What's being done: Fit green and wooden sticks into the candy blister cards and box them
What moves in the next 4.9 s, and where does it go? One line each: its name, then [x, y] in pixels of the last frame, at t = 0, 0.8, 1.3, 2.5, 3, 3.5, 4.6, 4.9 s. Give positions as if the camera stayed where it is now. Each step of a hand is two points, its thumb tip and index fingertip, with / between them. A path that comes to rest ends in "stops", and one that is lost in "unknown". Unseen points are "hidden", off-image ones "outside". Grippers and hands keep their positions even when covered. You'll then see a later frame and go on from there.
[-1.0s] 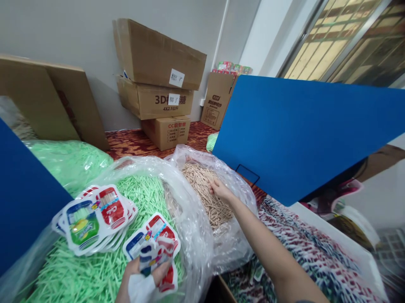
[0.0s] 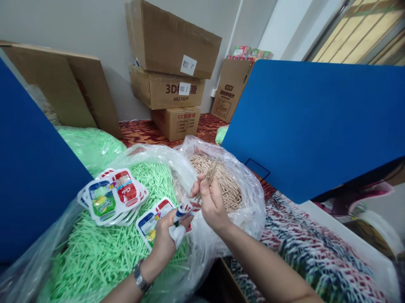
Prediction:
red and green candy pouch: [185, 214] [172, 214] [154, 224] [161, 233] [161, 234] [156, 235] [159, 238] [154, 238]
bunch of wooden sticks: [210, 175] [181, 195] hidden hidden hidden hidden hidden hidden
left hand: [190, 217]/[188, 222] [177, 215]/[176, 213] [156, 228]/[150, 238] [158, 244]/[145, 253] [159, 244]/[147, 253] [156, 246]/[142, 255] [159, 248]/[145, 256] [156, 248]/[141, 258]
right hand: [204, 182]/[198, 180] [186, 197]/[181, 177] [167, 218]/[162, 212] unknown

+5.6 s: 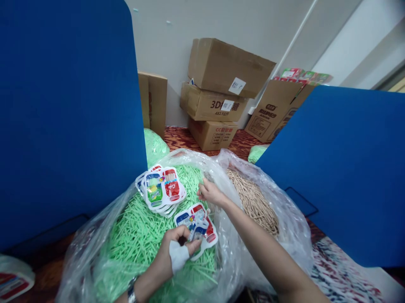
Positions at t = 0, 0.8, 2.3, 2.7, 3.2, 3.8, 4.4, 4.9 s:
red and green candy pouch: [196, 233] [195, 228] [186, 221] [186, 223] [168, 217] [166, 228] [176, 229] [176, 230]
left hand: [199, 242]/[186, 247] [194, 236]/[186, 243] [188, 232]/[186, 235] [184, 230]/[180, 235] [167, 227]/[167, 223] [171, 233]/[172, 233] [182, 234]/[179, 239] [181, 235]/[182, 236]
right hand: [200, 185]/[199, 187] [205, 184]/[201, 186] [199, 201]/[189, 187] [195, 218]/[186, 198] [192, 197]/[185, 195] [199, 206]/[195, 194] [186, 217]/[180, 211] [184, 226]/[177, 222]

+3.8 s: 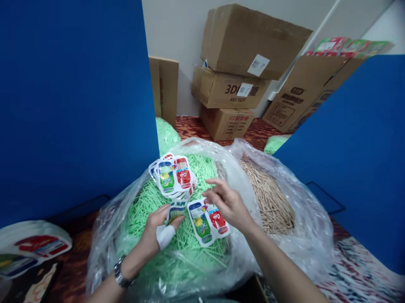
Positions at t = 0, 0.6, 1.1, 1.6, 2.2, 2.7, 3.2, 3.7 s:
red and green candy pouch: [177, 212] [186, 214] [186, 215] [193, 206] [174, 169] stops
red and green candy pouch: [208, 221] [208, 221] [208, 221] [208, 221] [208, 221] [212, 208] [223, 214] [221, 224]
left hand: [181, 217]/[182, 217] [192, 219]/[189, 223] [192, 221]/[193, 221] [190, 212]/[192, 210] [167, 169]/[160, 156] [183, 197]/[183, 188] [199, 221]/[190, 198] [211, 221]/[206, 204]
right hand: [210, 195]/[206, 182] [197, 204]/[191, 198] [195, 212]/[188, 208] [205, 201]/[202, 183] [214, 205]/[215, 192] [219, 195]/[217, 195] [229, 199]/[224, 197] [220, 208]/[215, 210]

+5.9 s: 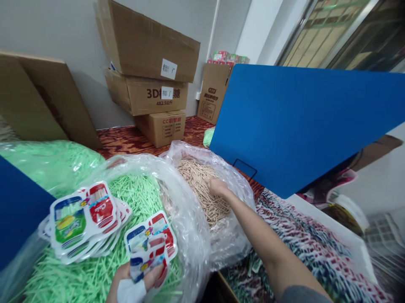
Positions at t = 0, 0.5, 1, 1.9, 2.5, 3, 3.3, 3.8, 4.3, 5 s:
red and green candy pouch: [149, 260] [153, 260] [162, 253] [178, 240] [174, 235] [167, 241] [160, 241] [157, 244] [156, 246] [155, 249]
bunch of wooden sticks: hidden [213, 184] [223, 175] [198, 194] [194, 202] [180, 210] [169, 226] hidden hidden hidden
right hand: [207, 185]/[208, 182] [210, 178]/[210, 184] [221, 166]/[219, 173] [194, 195]/[189, 196] [190, 202]/[185, 204] [178, 217]/[170, 217] [175, 221]/[167, 207] [206, 188]/[202, 184] [208, 193]/[207, 191] [201, 187]/[198, 176]

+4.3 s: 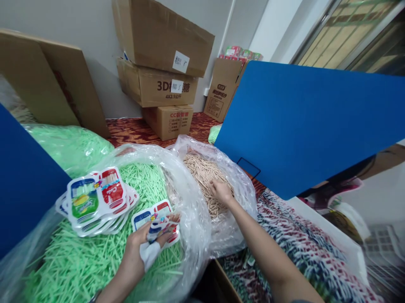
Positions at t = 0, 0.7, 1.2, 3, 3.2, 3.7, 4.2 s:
red and green candy pouch: [162, 229] [161, 231] [154, 231] [146, 242] [143, 242] [143, 241] [135, 239]
left hand: [171, 232]/[172, 222] [170, 235]/[174, 227] [167, 238]/[168, 229] [147, 256]/[130, 268] [144, 255]/[126, 269] [147, 251]/[130, 265] [140, 244]/[124, 262]
right hand: [211, 186]/[210, 185] [205, 180]/[203, 169] [175, 220]/[166, 211] [146, 178]/[151, 175] [146, 177]/[148, 173] [143, 176]/[148, 179] [138, 164]/[143, 170]

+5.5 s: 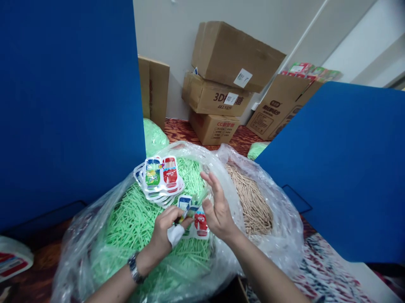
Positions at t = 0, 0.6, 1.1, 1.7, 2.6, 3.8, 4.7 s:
red and green candy pouch: [190, 213] [189, 202] [172, 181] [161, 169] [165, 167] stops
red and green candy pouch: [196, 221] [196, 221] [196, 221] [196, 221] [211, 231] [209, 221] [211, 223]
left hand: [190, 218]/[184, 225] [180, 209]/[185, 203] [172, 179]/[167, 177] [157, 164]/[148, 154] [209, 231]/[201, 235] [214, 231]/[208, 229] [213, 233]/[207, 235]
right hand: [199, 203]/[199, 179] [198, 197]/[195, 196] [201, 202]/[200, 192] [203, 199]/[204, 188] [213, 218]/[213, 223] [256, 186]/[252, 187] [245, 195]/[247, 193]

